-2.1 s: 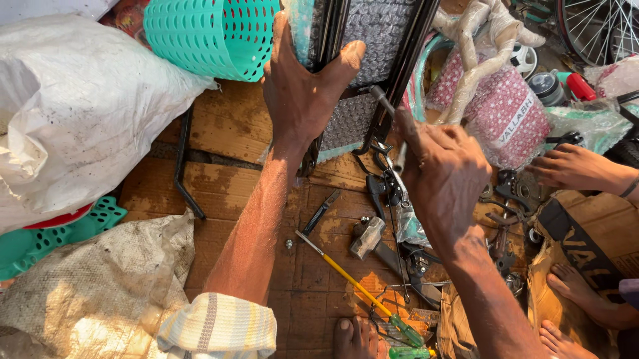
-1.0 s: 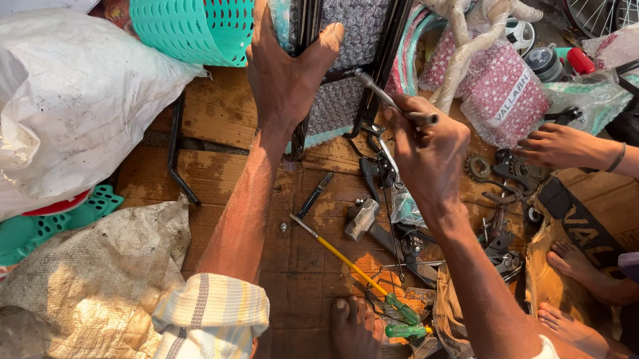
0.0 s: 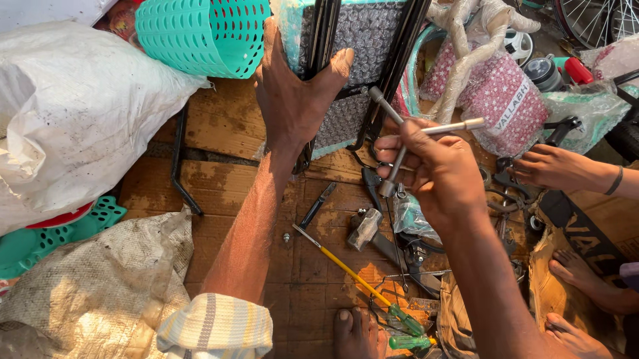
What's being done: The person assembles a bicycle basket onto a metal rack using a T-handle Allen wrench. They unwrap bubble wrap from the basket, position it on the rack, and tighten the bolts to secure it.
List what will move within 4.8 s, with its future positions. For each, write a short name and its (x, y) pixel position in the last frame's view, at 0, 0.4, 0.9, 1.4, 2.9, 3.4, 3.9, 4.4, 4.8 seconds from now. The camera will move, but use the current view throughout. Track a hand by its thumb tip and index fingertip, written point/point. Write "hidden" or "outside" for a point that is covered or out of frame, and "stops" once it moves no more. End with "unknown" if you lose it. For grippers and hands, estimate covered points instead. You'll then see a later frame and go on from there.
three-way socket wrench: (409, 132) (405, 119) (384, 135) (382, 141) (360, 150) (369, 143) (367, 153) (362, 144) (353, 151)
black rack with bubble-wrapped teal seat: (351, 62) (351, 64) (353, 62) (358, 58) (355, 62) (364, 66) (355, 63) (354, 59) (357, 50)
left hand: (345, 69)/(280, 32) (347, 63)/(290, 24) (348, 65)/(291, 28) (355, 63)/(302, 32) (329, 124)/(310, 51) (350, 124)/(363, 97) (340, 116)/(349, 91) (336, 113)/(360, 92) (339, 110)/(317, 52)
right hand: (410, 123)/(393, 122) (403, 127)/(408, 115) (389, 119)/(390, 100) (398, 98)/(380, 112) (379, 110)/(336, 133) (392, 98)/(350, 125) (339, 158)/(366, 131) (374, 161)/(394, 153) (379, 140)/(348, 181)

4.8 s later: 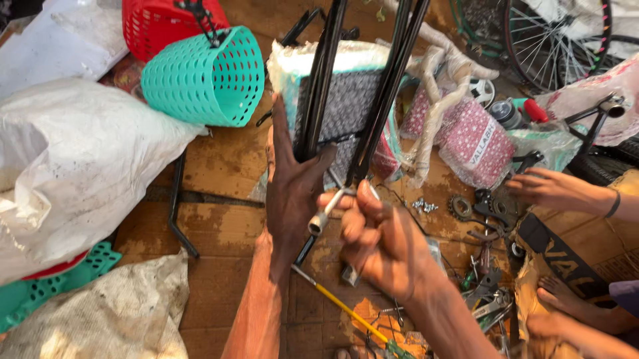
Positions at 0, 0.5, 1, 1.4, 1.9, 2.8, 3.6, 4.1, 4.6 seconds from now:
three-way socket wrench: (341, 192) (347, 188) (348, 188) (343, 192) (343, 205) (332, 186) (369, 155) (372, 162) (375, 176)
black rack with bubble-wrapped teal seat: (341, 108) (340, 107) (340, 110) (339, 109) (339, 111) (345, 101) (344, 94) (344, 109) (349, 107)
left hand: (327, 157)/(307, 111) (330, 157)/(331, 122) (324, 159)/(343, 146) (322, 159)/(343, 137) (334, 152)/(278, 101) (327, 149)/(344, 134) (324, 134)/(261, 93) (326, 146)/(272, 112) (326, 148)/(274, 117)
right hand: (364, 182)/(338, 220) (369, 177)/(329, 207) (355, 185)/(342, 204) (337, 220)/(362, 200) (358, 193)/(341, 210) (351, 177)/(333, 182) (382, 166)/(380, 151) (382, 182)/(381, 162) (387, 164)/(377, 164)

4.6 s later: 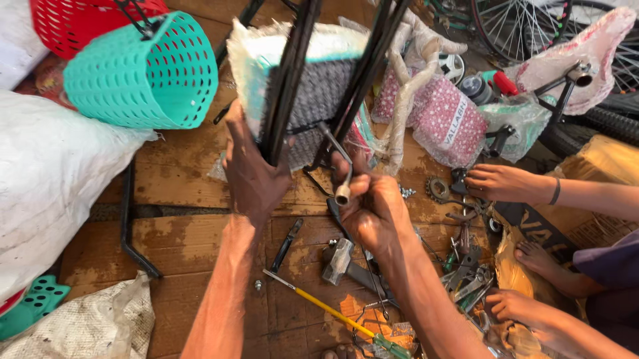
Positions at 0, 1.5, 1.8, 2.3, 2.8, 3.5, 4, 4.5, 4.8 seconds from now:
three-way socket wrench: (345, 168) (348, 173) (364, 185) (350, 177) (353, 203) (350, 188) (359, 213) (328, 252) (328, 252)
black rack with bubble-wrapped teal seat: (312, 95) (308, 107) (301, 120) (294, 113) (309, 103) (311, 115) (304, 114) (301, 115) (276, 138)
left hand: (291, 141)/(229, 113) (297, 159)/(241, 126) (295, 162)/(224, 139) (288, 160)/(217, 135) (298, 148)/(226, 124) (298, 167)/(255, 137) (299, 151)/(236, 125) (283, 141)/(252, 75) (300, 175)/(341, 115)
right hand: (357, 153)/(346, 154) (342, 149)/(338, 160) (345, 162)/(331, 175) (337, 155)/(329, 173) (328, 175)/(326, 185) (309, 160)/(302, 190) (320, 204)/(319, 214) (390, 195)/(461, 147) (400, 203)/(426, 155)

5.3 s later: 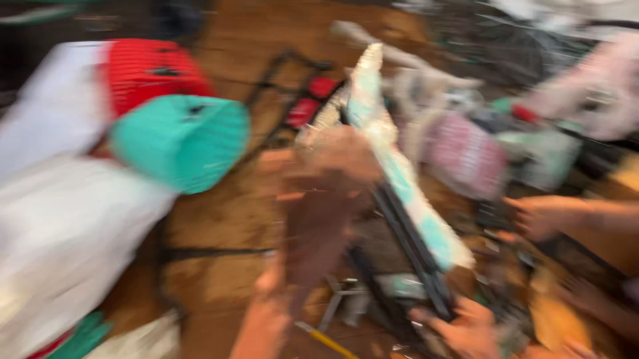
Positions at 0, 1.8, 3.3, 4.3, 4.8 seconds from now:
black rack with bubble-wrapped teal seat: (391, 184) (386, 28) (399, 46) stops
bundle of wrapped handlebars: (424, 95) (424, 95) (249, 50) (233, 84) (233, 84)
bubble-wrapped pink seat cushion: (459, 152) (459, 152) (459, 152) (440, 173) (425, 90)
left hand: (356, 200)/(352, 173) (340, 196)/(296, 188) (344, 207)/(296, 192) stops
right hand: (417, 315)/(427, 300) (417, 56)/(428, 54) (225, 20)/(227, 24) (428, 202)/(447, 177) (418, 138)/(415, 107)

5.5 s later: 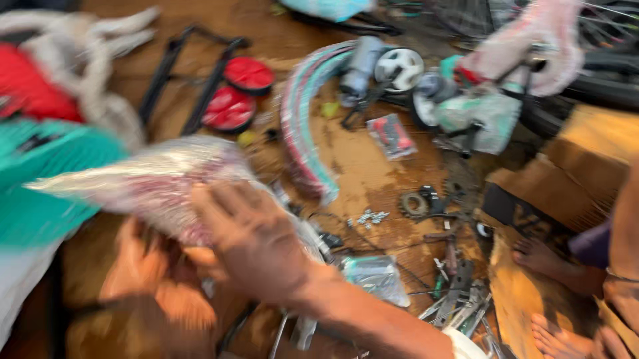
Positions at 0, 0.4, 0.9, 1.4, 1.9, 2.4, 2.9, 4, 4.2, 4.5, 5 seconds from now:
bubble-wrapped pink seat cushion: (180, 189) (227, 262) (180, 227) (178, 246) (170, 251) (181, 249) (176, 255) (192, 246) (183, 252) (180, 253) (192, 252)
left hand: (153, 239)/(162, 204) (162, 221)/(156, 225) (144, 233)/(144, 183) (126, 204)/(149, 197) (173, 226)/(153, 204) (164, 221)/(152, 204) (173, 219)/(162, 206) (141, 211)/(173, 209) (140, 214)/(167, 205) (136, 216)/(160, 205) (166, 216)/(187, 210)
right hand: (196, 261)/(190, 196) (250, 212)/(252, 205) (238, 196)/(240, 162) (222, 216)/(239, 187) (227, 210)/(231, 207) (219, 198)/(219, 196) (208, 205)/(211, 195) (189, 224)/(176, 210) (193, 237)/(178, 211) (191, 238)/(199, 229) (185, 219)/(193, 213)

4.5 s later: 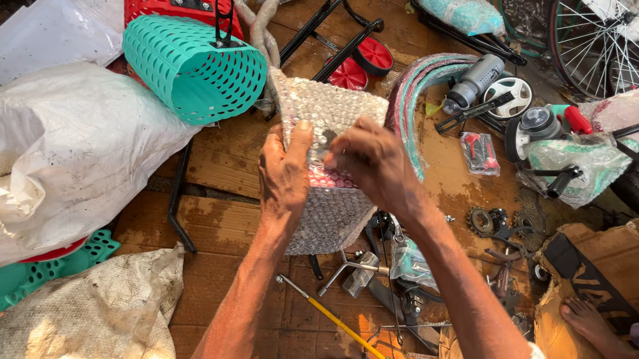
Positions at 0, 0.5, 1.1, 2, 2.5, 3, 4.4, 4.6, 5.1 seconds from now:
bubble-wrapped pink seat cushion: (324, 165) (338, 166) (338, 167) (334, 169) (337, 166) (202, 130) (342, 73) (338, 50) (356, 45)
bare black metal carrier rack: (327, 42) (327, 42) (327, 42) (327, 42) (327, 42) (327, 42) (354, 91) (359, 87) (365, 85)
left hand: (302, 124)/(307, 127) (318, 134)/(321, 140) (314, 139)/(321, 133) (314, 140)/(317, 136) (319, 133)/(316, 131) (175, 127)/(176, 115) outside/(305, 13) outside outside
right hand: (323, 161)/(331, 156) (337, 141)/(340, 139) (337, 151)/(346, 140) (337, 154)/(342, 131) (350, 141)/(345, 134) (369, 66)/(367, 78) (374, 190)/(380, 181) (373, 193)/(379, 182) (377, 182)/(381, 171)

